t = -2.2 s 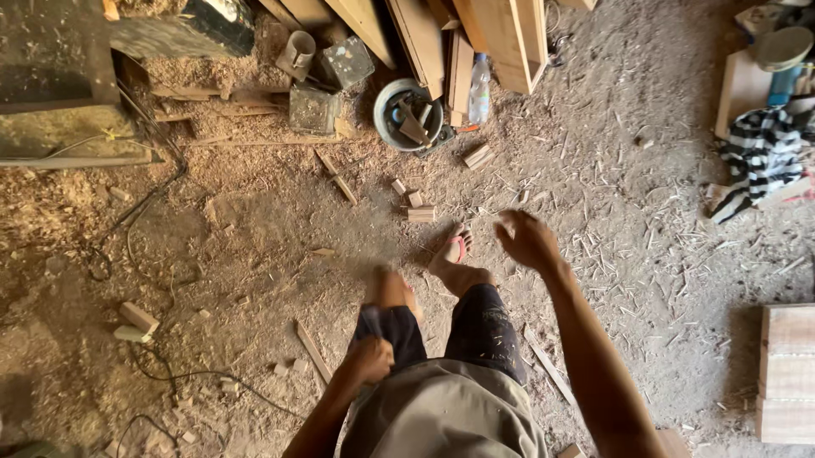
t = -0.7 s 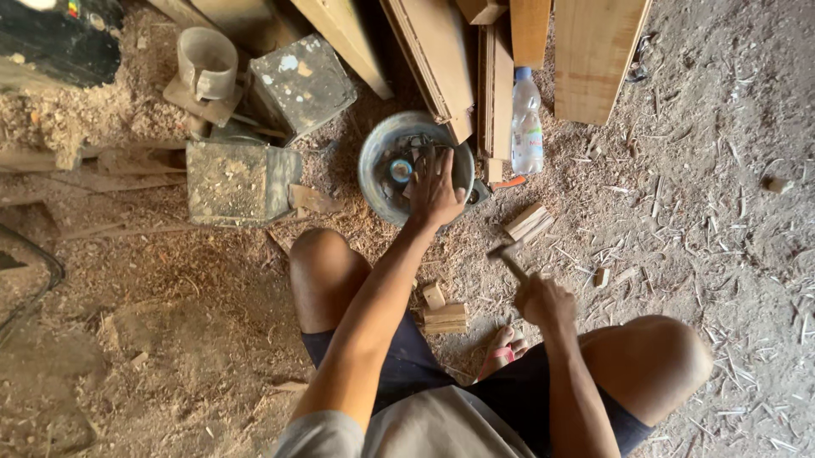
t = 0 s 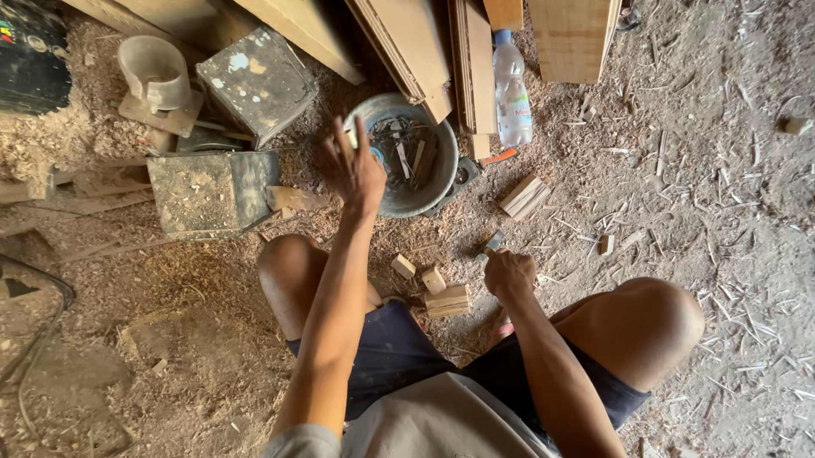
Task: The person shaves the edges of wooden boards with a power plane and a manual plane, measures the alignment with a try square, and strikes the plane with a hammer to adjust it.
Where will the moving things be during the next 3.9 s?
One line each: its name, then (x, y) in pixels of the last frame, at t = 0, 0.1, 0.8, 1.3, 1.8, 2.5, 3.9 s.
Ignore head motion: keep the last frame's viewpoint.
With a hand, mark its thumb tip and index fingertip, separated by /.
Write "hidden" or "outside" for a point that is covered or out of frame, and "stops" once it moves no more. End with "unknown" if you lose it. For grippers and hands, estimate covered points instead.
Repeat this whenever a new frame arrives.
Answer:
small wooden block: (350, 139) (338, 186) hidden hidden hidden hidden hidden
left hand: (372, 158)/(358, 122) (375, 153)/(371, 127) (371, 118)/(370, 141) (368, 120)/(367, 124) (400, 142)/(399, 139) (378, 180)/(378, 186) (402, 131)/(402, 133)
right hand: (493, 261)/(492, 245) (492, 262)/(492, 247) (494, 253)/(494, 240) (495, 247)/(488, 235) (490, 243)/(485, 231) (494, 242)/(483, 230) (490, 249)/(480, 232)

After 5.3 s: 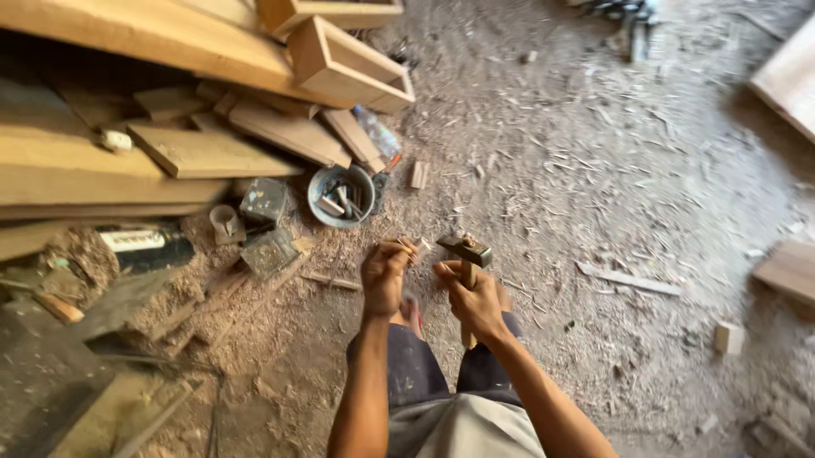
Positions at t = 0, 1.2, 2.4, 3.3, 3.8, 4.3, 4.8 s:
hammer with wooden handle: (467, 261) outside outside outside stops
few metal nails: (407, 247) outside outside outside stops
left hand: (403, 256)/(405, 252) outside outside outside outside outside outside
right hand: (446, 275)/(440, 276) outside outside outside outside outside outside

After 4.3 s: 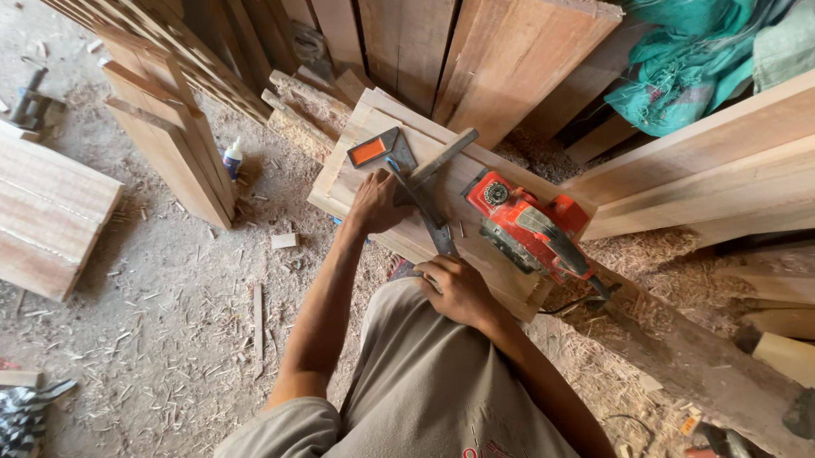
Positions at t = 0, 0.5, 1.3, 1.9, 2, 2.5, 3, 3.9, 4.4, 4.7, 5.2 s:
wooden hand plane: (420, 176) (334, 177) (305, 353) (370, 383) (367, 388) (371, 400) (331, 343) (371, 284) (336, 195) (349, 173) (317, 132)
blue plastic strap: (392, 165) (392, 165) (392, 165) (392, 165) (392, 165) (385, 235) (326, 299) (397, 235) (395, 211) (358, 188) (365, 188)
left hand: (415, 208)/(407, 175) (337, 204)/(340, 186) (297, 353)/(323, 340) (388, 379)/(387, 378) (388, 383)/(389, 384) (394, 391)/(391, 396) (372, 354)/(357, 346) (387, 308)/(367, 273) (362, 224)/(344, 178) (378, 193)/(367, 140) (320, 155)/(326, 138)
right hand: (418, 280)/(419, 270) (425, 256)/(425, 248) (367, 288)/(365, 282) (404, 307)/(409, 307) (399, 298)/(405, 298) (389, 296)/(385, 292) (344, 296)/(337, 283) (403, 215)/(391, 209) (392, 160)/(384, 160) (375, 152)/(373, 147) (375, 146)/(372, 144)

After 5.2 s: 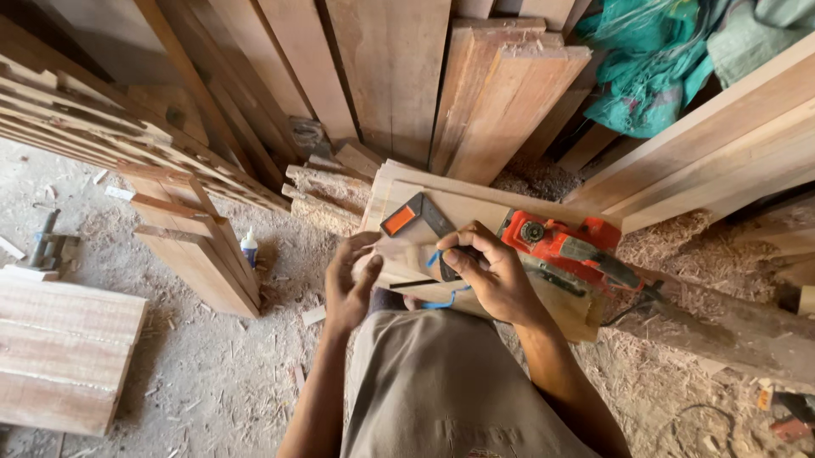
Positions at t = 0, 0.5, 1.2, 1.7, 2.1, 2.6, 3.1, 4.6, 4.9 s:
wooden hand plane: (414, 282) (414, 282) (393, 237) (394, 234) (394, 233) (390, 232) (401, 261) (416, 233) (414, 234)
blue plastic strap: (446, 298) (426, 279) (404, 226) (430, 282) (432, 262) (427, 293) (435, 299) (433, 299) (461, 298)
left hand: (379, 260)/(378, 239) (392, 237)/(397, 223) (381, 226)/(389, 221) (378, 222)/(389, 219) (379, 230)/(384, 224) (375, 240)/(380, 225) (368, 208)/(398, 201) (406, 218)/(411, 208) (409, 217)/(410, 207)
right hand: (447, 254)/(442, 250) (410, 237)/(400, 230) (403, 222)/(413, 225) (411, 226)/(413, 241) (397, 237)/(396, 214) (390, 242)/(373, 215) (383, 233)/(380, 220) (420, 214)/(423, 203) (421, 220)/(418, 214)

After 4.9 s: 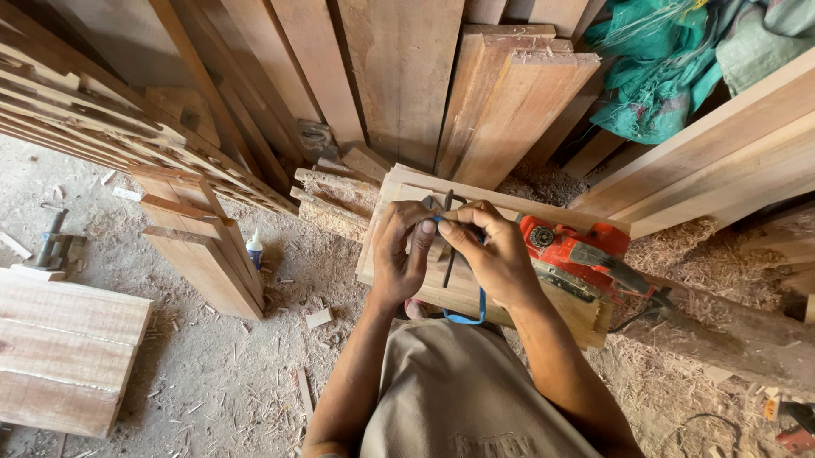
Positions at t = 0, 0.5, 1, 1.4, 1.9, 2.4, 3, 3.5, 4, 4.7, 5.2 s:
wooden hand plane: (441, 242) (433, 251) (422, 250) (419, 251) (420, 241) (425, 244) (428, 243) (432, 246) (432, 248) (424, 264) (460, 250)
blue plastic strap: (480, 305) (459, 293) (443, 287) (448, 307) (442, 304) (435, 262) (426, 263) (496, 271) (477, 309) (478, 284) (473, 300)
left hand: (432, 224)/(432, 215) (431, 228)/(428, 212) (400, 218)/(398, 215) (383, 209)/(380, 207) (379, 214)/(379, 214) (409, 234)/(410, 236) (400, 242)/(402, 247) (406, 248)/(408, 249) (413, 252)/(417, 253) (445, 229)/(451, 234) (457, 220)/(462, 208)
right hand: (443, 228)/(439, 222) (451, 222)/(444, 222) (431, 228)/(425, 225) (421, 234)/(430, 243) (428, 236)/(428, 252) (448, 153)/(452, 189) (439, 150)/(448, 189) (491, 195)/(491, 202) (446, 258)/(441, 231) (447, 254)/(450, 239) (470, 222)/(474, 217)

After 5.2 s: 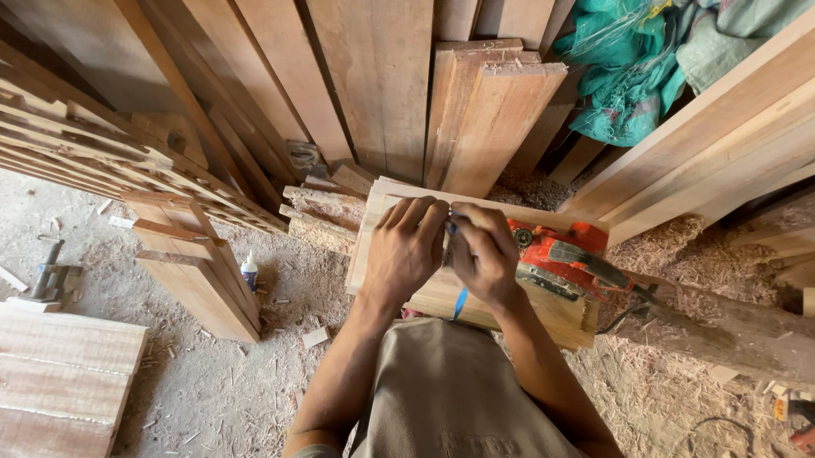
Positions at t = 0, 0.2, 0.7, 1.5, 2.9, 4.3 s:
wooden hand plane: (446, 251) (445, 246) (446, 245) (434, 242) (415, 243) (418, 249)
blue plastic strap: (461, 299) (462, 301) (464, 297) (474, 280) (439, 278) (501, 294)
left hand: (441, 222)/(444, 210) (443, 218)/(448, 204) (440, 210)/(438, 201) (443, 208)/(445, 204) (414, 230)/(419, 241) (432, 245)/(407, 209)
right hand: (455, 224)/(457, 218) (459, 221)/(464, 217) (454, 211)/(461, 203) (462, 218)/(453, 220) (488, 202)/(480, 235) (540, 322)/(542, 327)

